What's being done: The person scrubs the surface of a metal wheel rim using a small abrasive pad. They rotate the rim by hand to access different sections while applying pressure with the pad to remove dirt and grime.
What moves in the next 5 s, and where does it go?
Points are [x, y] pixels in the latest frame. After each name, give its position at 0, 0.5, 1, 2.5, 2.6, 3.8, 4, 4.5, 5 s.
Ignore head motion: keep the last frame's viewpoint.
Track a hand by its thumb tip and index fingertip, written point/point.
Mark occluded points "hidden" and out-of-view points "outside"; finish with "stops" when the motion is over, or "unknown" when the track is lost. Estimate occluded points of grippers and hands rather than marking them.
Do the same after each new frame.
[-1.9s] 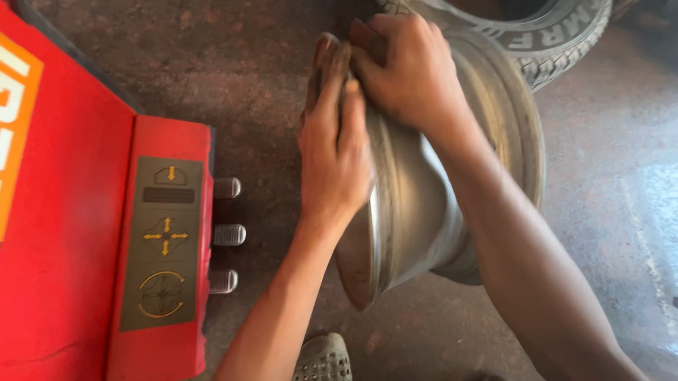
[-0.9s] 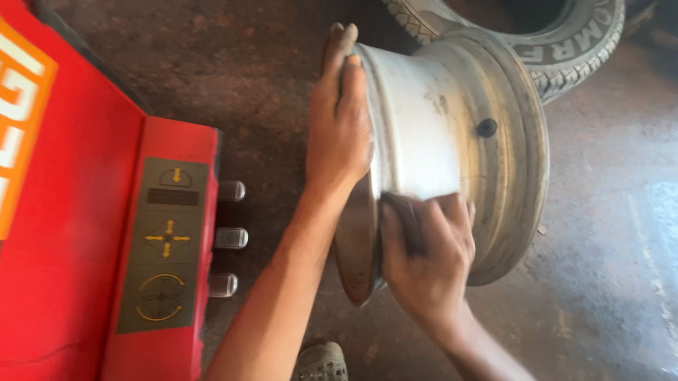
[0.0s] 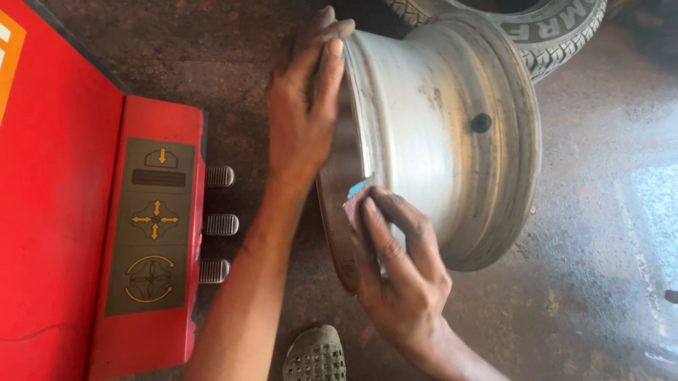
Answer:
silver metal wheel rim: [430, 144] [425, 144] [434, 166] [421, 144] [423, 142] [414, 121] [421, 138] [413, 149] [410, 124]
small abrasive pad: [360, 203] [351, 116] [375, 74] [351, 139] [349, 121] outside outside [378, 55] [340, 116]
left hand: [336, 46]/[348, 24] [334, 46]/[350, 34] [337, 80]/[335, 29] [338, 162]/[355, 122] [334, 160]/[348, 116] [366, 208]/[356, 202] [359, 207]/[351, 198] [347, 167]/[329, 112] [331, 142]/[327, 94]
right hand: [358, 218]/[369, 190] [368, 165]/[370, 131] [373, 93]/[366, 70] [367, 164]/[357, 132] [369, 132]/[360, 105] outside outside [396, 64]/[389, 32] [356, 151]/[351, 104]

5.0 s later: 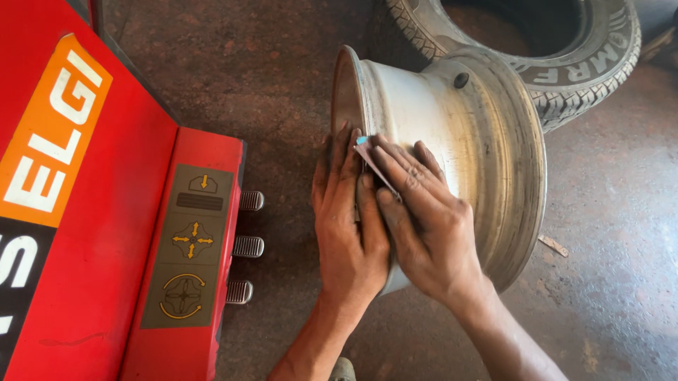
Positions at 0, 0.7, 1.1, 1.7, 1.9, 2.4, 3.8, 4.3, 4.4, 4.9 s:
silver metal wheel rim: [436, 169] [435, 169] [434, 170] [437, 156] [435, 160] [438, 161] [435, 158] [428, 150] [423, 157] [428, 158]
small abrasive pad: [372, 161] [347, 80] [350, 82] [351, 73] [354, 128] [364, 87] [369, 178] [406, 89] [450, 108] [395, 149]
left hand: [364, 184]/[360, 140] [363, 184]/[358, 145] [363, 176]/[359, 137] [354, 144]/[359, 118] [353, 152]/[355, 119] [359, 175]/[362, 137] [351, 146]/[362, 126] [379, 223]/[366, 204] [388, 234]/[379, 213] [364, 139]/[359, 107]
right hand: [386, 193]/[382, 150] [379, 102]/[369, 79] [374, 92]/[366, 68] [383, 141]/[372, 107] [373, 113]/[363, 83] [373, 103]/[369, 70] [384, 193]/[371, 156] [431, 97]/[406, 85] [481, 115]/[466, 97] [394, 185]/[380, 150]

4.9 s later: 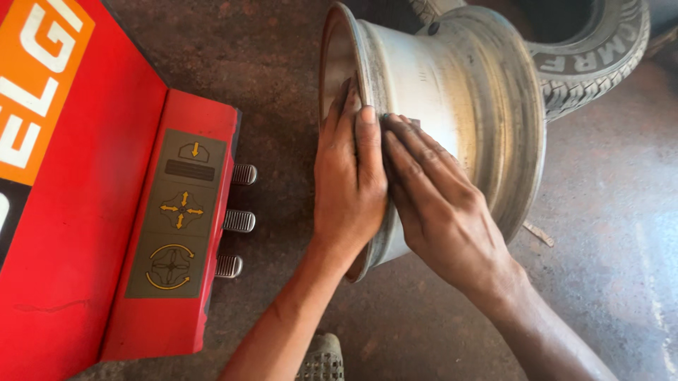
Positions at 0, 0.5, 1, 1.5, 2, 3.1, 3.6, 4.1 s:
silver metal wheel rim: [432, 135] [438, 125] [437, 127] [437, 127] [435, 119] [439, 122] [436, 110] [436, 108]
small abrasive pad: [398, 124] [403, 110] [393, 70] [392, 29] [415, 81] [417, 143] [404, 78] [400, 82]
left hand: [366, 109]/[362, 75] [371, 104]/[366, 72] [365, 97]/[366, 66] [364, 84]/[364, 57] [363, 78]/[362, 48] [364, 48]/[376, 41] [358, 16]/[374, 42] [357, 10]/[368, 36]
right hand: [393, 163]/[382, 124] [398, 148]/[380, 120] [416, 101]/[383, 71] [410, 98]/[378, 42] [405, 130]/[386, 96] [410, 187]/[392, 152] [404, 125]/[385, 87] [403, 125]/[383, 88]

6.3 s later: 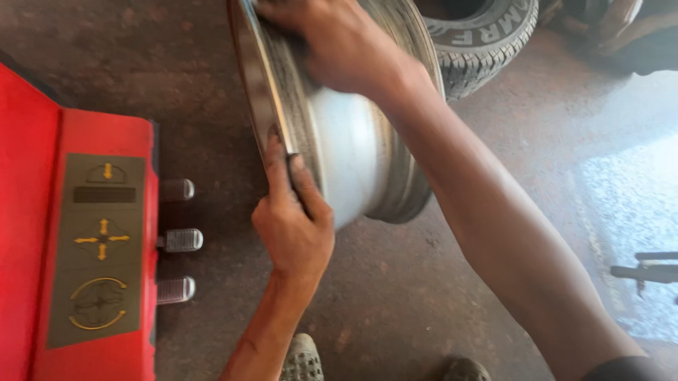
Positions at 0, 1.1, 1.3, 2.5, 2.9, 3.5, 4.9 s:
silver metal wheel rim: [344, 106] [365, 139] [362, 138] [340, 130] [342, 138] [342, 134] [345, 123]
small abrasive pad: [273, 19] [316, 98] [306, 90] [249, 48] [241, 40] [259, 95] [268, 114]
left hand: [301, 161]/[278, 125] [270, 56]/[273, 47] [264, 51]/[256, 25] [273, 153]/[263, 120] [285, 189]/[270, 150] [288, 198]/[275, 159] [274, 166]/[266, 128]
right hand: [317, 51]/[267, 13] [328, 116]/[301, 92] [308, 29]/[296, 23] [280, 92]/[261, 55] [256, 61]/[241, 39] [277, 115]/[257, 88] [301, 149]/[296, 121]

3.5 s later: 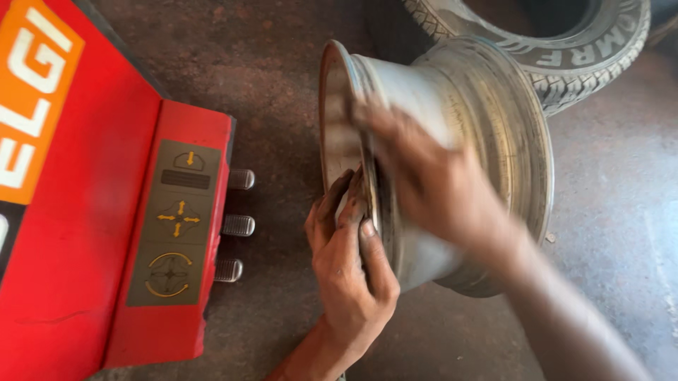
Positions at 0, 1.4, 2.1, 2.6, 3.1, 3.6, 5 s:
silver metal wheel rim: [436, 165] [442, 154] [434, 151] [433, 151] [431, 140] [438, 157] [437, 138]
small abrasive pad: [362, 119] [367, 139] [364, 90] [358, 115] [374, 129] [439, 109] [410, 121]
left hand: [369, 220]/[362, 179] [361, 187]/[358, 148] [357, 154]/[350, 121] [356, 150]/[348, 115] [377, 220]/[358, 182] [382, 147]/[358, 100] [380, 145]/[368, 118]
right hand: [377, 140]/[361, 110] [396, 178]/[394, 147] [376, 103]/[375, 87] [362, 128]/[356, 77] [398, 152]/[381, 126] [451, 115]/[473, 75] [391, 103]/[410, 102]

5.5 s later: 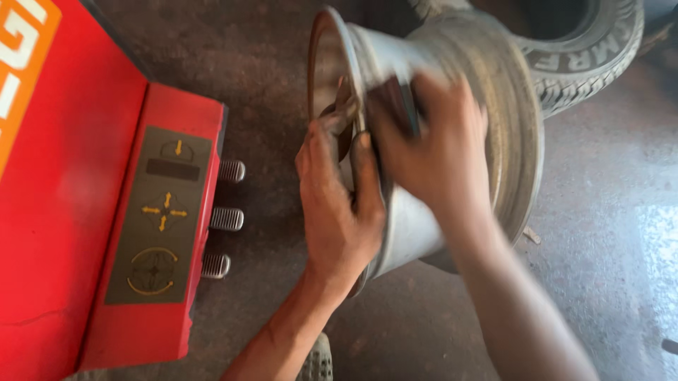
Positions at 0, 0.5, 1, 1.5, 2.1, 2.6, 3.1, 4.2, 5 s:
small abrasive pad: [394, 106] [369, 15] [383, 36] [396, 120] [402, 110] [376, 18] [379, 26] [399, 167] [390, 208]
left hand: [368, 147]/[357, 121] [371, 150]/[357, 123] [369, 133]/[356, 109] [357, 102]/[353, 84] [361, 114]/[353, 94] [361, 115]/[354, 93] [361, 104]/[354, 91] [349, 74]/[349, 66] [345, 60]/[344, 58]
right hand: [377, 92]/[402, 97] [356, 29]/[380, 16] [379, 54]/[385, 40] [383, 112]/[399, 112] [390, 94]/[408, 99] [359, 44]/[378, 39] [362, 29]/[384, 13] [379, 138]/[399, 154] [384, 177]/[393, 190]

